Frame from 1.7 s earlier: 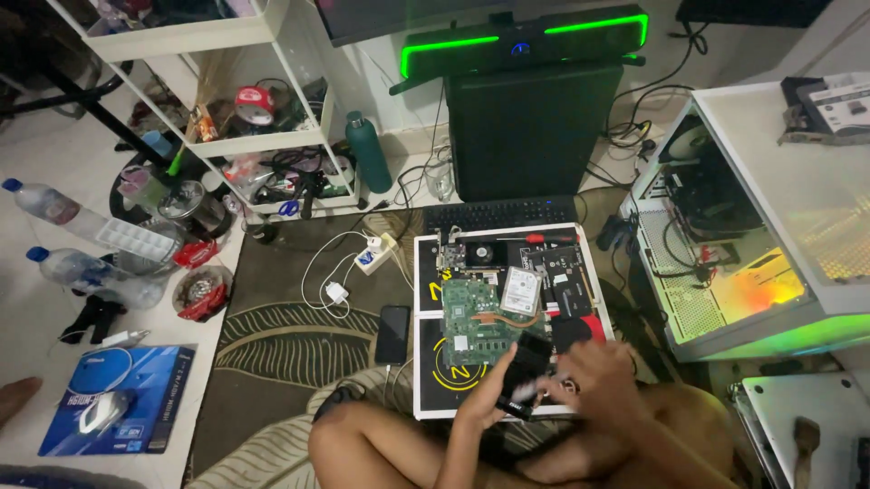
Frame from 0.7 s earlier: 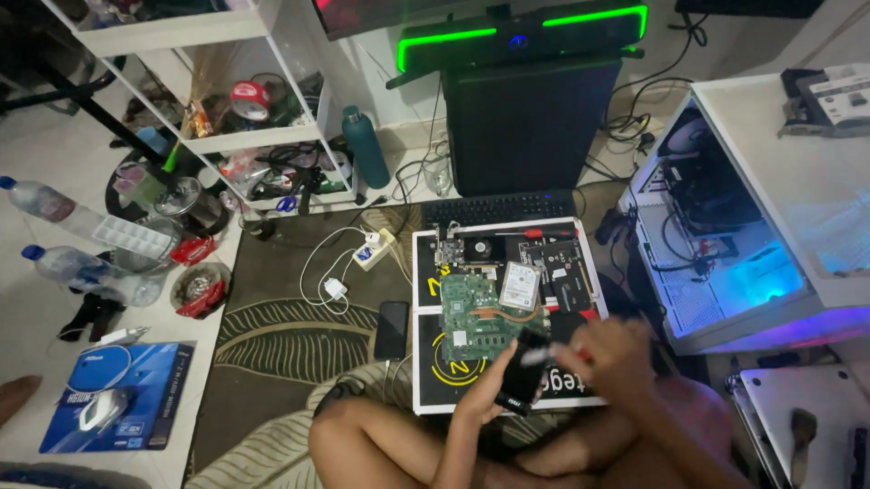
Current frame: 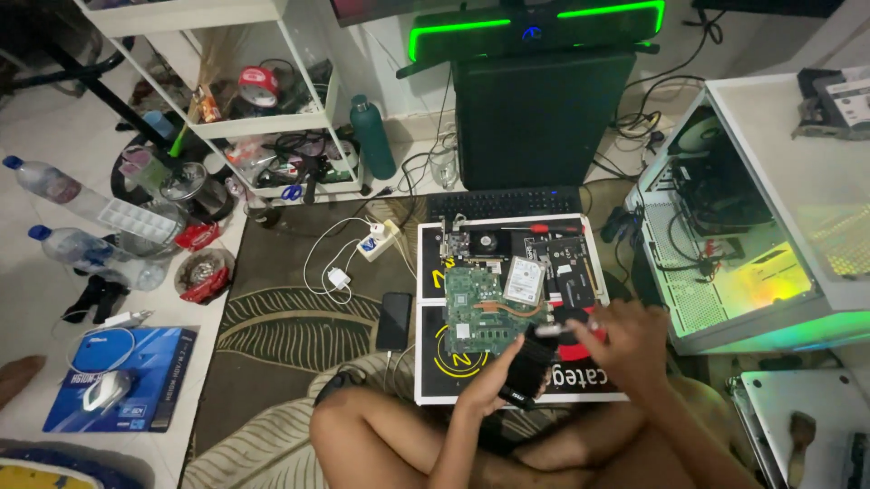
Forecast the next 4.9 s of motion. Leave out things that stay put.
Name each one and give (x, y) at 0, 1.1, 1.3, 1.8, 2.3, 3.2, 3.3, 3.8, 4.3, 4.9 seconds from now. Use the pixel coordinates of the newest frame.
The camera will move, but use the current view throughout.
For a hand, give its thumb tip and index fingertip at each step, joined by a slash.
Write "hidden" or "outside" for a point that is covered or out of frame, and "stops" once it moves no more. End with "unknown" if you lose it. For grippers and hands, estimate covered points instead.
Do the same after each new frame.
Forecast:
red and white toothbrush: (574, 329) (566, 348) (564, 352) (573, 333) (552, 384) (569, 355) (571, 356) (569, 357) (555, 382) (555, 378)
left hand: (520, 335)/(546, 364) (524, 339)/(546, 356) (523, 338)/(544, 357) (518, 334)/(544, 369) (521, 338)/(545, 354) (516, 341)/(546, 348) (516, 342)/(545, 348) (502, 333)/(536, 338) (519, 337)/(548, 340) (518, 336)/(548, 340)
right hand: (573, 322)/(594, 317) (562, 340)/(584, 340) (561, 348)/(582, 343) (573, 324)/(593, 332) (549, 379)/(562, 368) (589, 343)/(586, 328) (599, 349)/(584, 325) (591, 354)/(571, 338) (548, 380)/(563, 370) (553, 377)/(567, 366)

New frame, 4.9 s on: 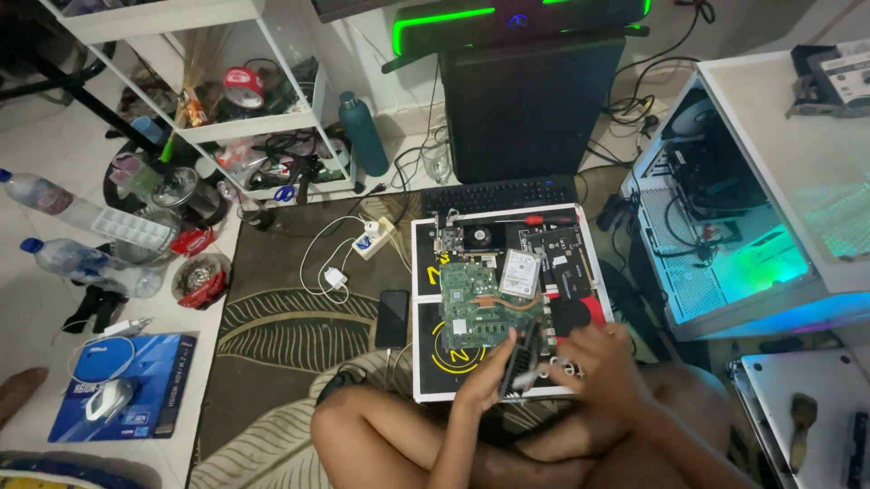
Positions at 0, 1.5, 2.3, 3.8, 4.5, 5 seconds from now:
red and white toothbrush: (549, 371) (548, 371) (565, 340) (549, 347) stops
left hand: (511, 330)/(542, 332) (512, 330)/(541, 335) (511, 331)/(541, 338) (514, 334)/(535, 349) (516, 333)/(539, 322) (516, 334)/(536, 323)
right hand: (547, 370)/(561, 359) (542, 367)/(552, 344) (563, 330)/(586, 335) (544, 342)/(570, 350) (555, 348)/(572, 351) (553, 344)/(576, 349)

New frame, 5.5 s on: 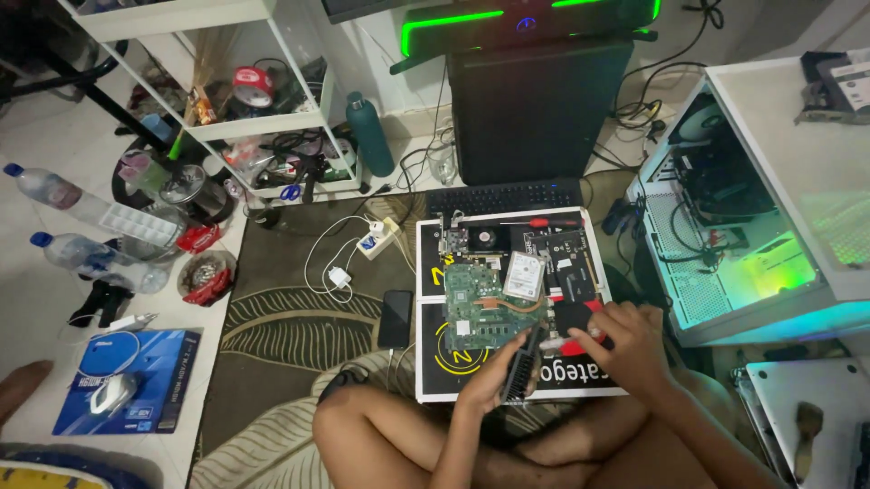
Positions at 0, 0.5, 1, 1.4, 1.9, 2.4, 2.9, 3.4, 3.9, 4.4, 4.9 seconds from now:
red and white toothbrush: (572, 340) (571, 344) (571, 341) (543, 394) (556, 361) (544, 369) (552, 352) (554, 359) (556, 372) (545, 388) (565, 352)
left hand: (522, 336)/(539, 326) (521, 336)/(539, 323) (521, 336)/(542, 324) (520, 336)/(540, 342) (522, 338)/(542, 328) (519, 338)/(534, 327) (519, 333)/(542, 333) (517, 334)/(539, 338) (516, 343)/(534, 331) (516, 343)/(534, 334) (512, 344)/(529, 344)
right hand: (576, 332)/(597, 340) (573, 338)/(591, 344) (574, 336)/(589, 339) (541, 390)/(542, 377) (555, 362)/(580, 366) (541, 365)/(551, 360) (549, 347)/(573, 350) (547, 356)/(574, 363) (548, 369)/(570, 350) (535, 391)/(546, 358) (559, 349)/(580, 352)

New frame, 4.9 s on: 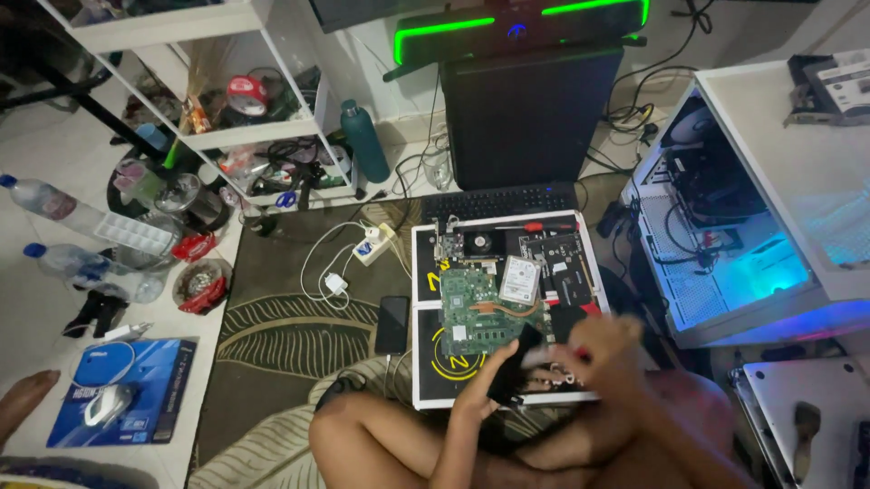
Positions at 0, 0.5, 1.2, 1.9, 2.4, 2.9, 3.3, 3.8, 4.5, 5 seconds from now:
red and white toothbrush: (561, 355) (565, 344) (566, 344) (566, 357) (551, 398) (561, 343) (551, 368) (545, 375) (542, 377) (548, 346)
left hand: (509, 347)/(526, 347) (515, 348)/(537, 355) (507, 338)/(536, 336) (503, 334)/(534, 339) (505, 326)/(531, 345) (509, 326)/(537, 353) (512, 327)/(536, 353) (512, 334)/(529, 358) stops
right hand: (556, 351)/(576, 354) (549, 340)/(581, 341) (555, 340)/(585, 339) (558, 355)/(584, 351) (535, 396)/(564, 375) (550, 340)/(579, 335) (543, 376)/(564, 360) (528, 374)/(554, 368) (519, 382)/(551, 367) (531, 343)/(560, 339)

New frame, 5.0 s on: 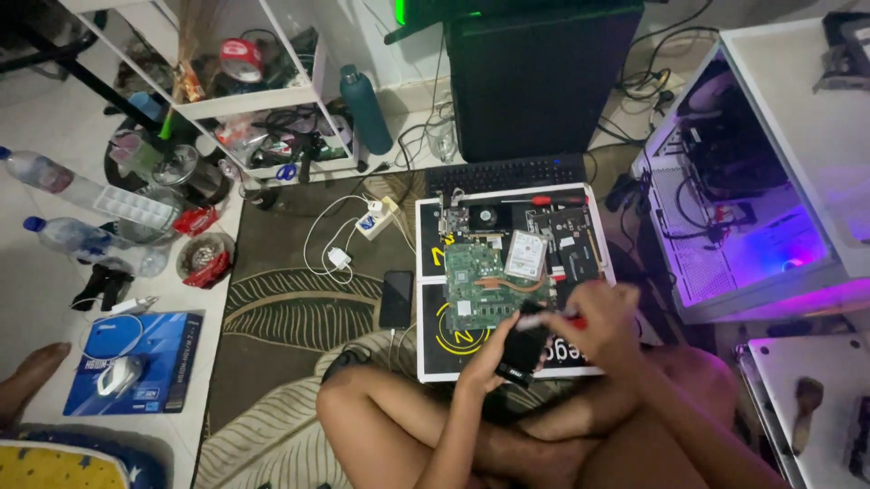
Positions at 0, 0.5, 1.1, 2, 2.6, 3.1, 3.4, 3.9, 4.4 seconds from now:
red and white toothbrush: (556, 321) (557, 331) (558, 332) (554, 341) (555, 342) (554, 342) (547, 352) (579, 309) (571, 309)
right hand: (539, 317)/(569, 314) (540, 328)/(571, 321) (539, 330)/(572, 325) (537, 337)/(569, 333) (537, 337)/(569, 333) (544, 343)/(565, 333) (537, 350)/(558, 339) (578, 310)/(597, 309) (567, 307)/(588, 308)

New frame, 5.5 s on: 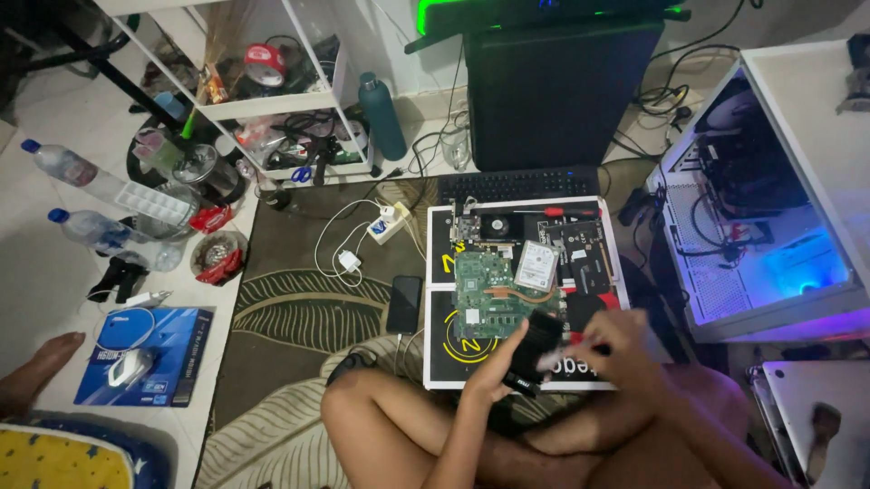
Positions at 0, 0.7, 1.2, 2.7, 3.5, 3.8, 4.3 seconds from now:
red and white toothbrush: (572, 353) (589, 323) (549, 374) (571, 332) (580, 341) (563, 373) (571, 346)
right hand: (571, 354)/(590, 347) (587, 318)/(613, 325) (541, 377)/(558, 362) (561, 325)/(582, 325) (574, 341)/(597, 337) (557, 372)/(580, 360) (573, 349)/(580, 325)

